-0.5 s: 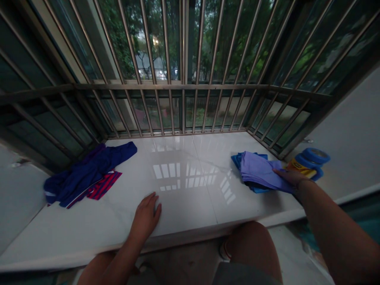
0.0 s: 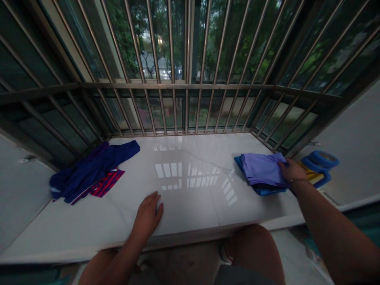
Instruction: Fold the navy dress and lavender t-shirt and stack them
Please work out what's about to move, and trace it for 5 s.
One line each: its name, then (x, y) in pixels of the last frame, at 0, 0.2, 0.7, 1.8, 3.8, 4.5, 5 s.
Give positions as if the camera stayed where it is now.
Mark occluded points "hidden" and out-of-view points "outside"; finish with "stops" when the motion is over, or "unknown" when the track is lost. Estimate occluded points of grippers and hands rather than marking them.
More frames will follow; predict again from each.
navy polo dress with striped collar: (93, 170) (93, 170) (93, 170) hidden (173, 213) (180, 209) (191, 207)

